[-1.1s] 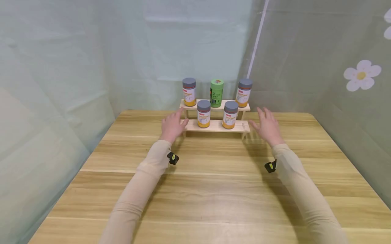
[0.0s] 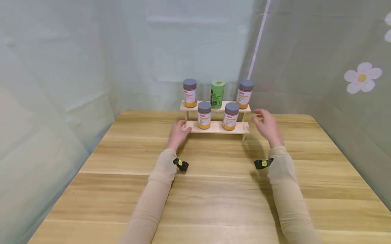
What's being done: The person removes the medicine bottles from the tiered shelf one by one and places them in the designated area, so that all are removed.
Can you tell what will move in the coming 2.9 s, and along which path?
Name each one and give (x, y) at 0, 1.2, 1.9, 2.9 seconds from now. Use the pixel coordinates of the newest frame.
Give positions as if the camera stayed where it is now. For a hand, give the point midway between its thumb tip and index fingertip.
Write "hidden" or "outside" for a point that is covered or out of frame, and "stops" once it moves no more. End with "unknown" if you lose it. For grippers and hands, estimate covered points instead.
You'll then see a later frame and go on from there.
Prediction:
right hand: (247, 114) (246, 104) (243, 94) (239, 86)

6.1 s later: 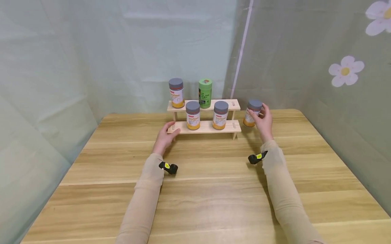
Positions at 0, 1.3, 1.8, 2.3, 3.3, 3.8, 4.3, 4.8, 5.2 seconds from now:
right hand: (249, 106) (249, 112) (250, 112) (253, 110) (256, 102) (252, 102) (239, 97) (227, 95) (220, 90)

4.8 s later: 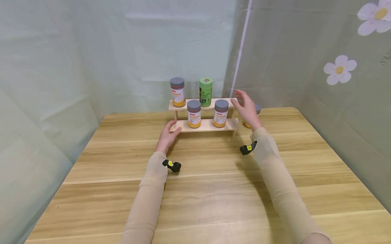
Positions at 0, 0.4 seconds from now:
right hand: (227, 94) (220, 89)

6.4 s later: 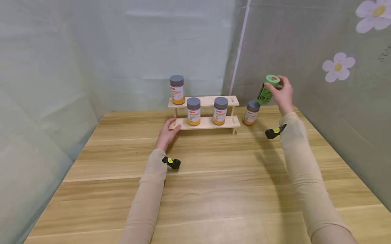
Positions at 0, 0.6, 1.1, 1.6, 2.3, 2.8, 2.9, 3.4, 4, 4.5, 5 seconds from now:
green cylindrical bottle: (268, 90) (272, 95) (270, 104) (269, 111) (266, 114) stops
right hand: (265, 79) (269, 84) (268, 95) (266, 102) (264, 105) (265, 104) (265, 104) (264, 104) (261, 97) (252, 94) (241, 89)

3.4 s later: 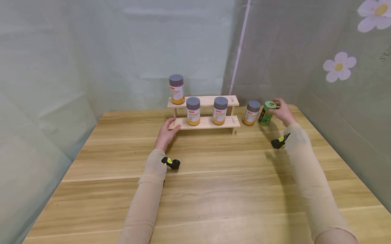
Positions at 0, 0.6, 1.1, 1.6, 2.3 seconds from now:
right hand: (265, 104) (261, 97) (253, 94) (241, 89) (219, 86)

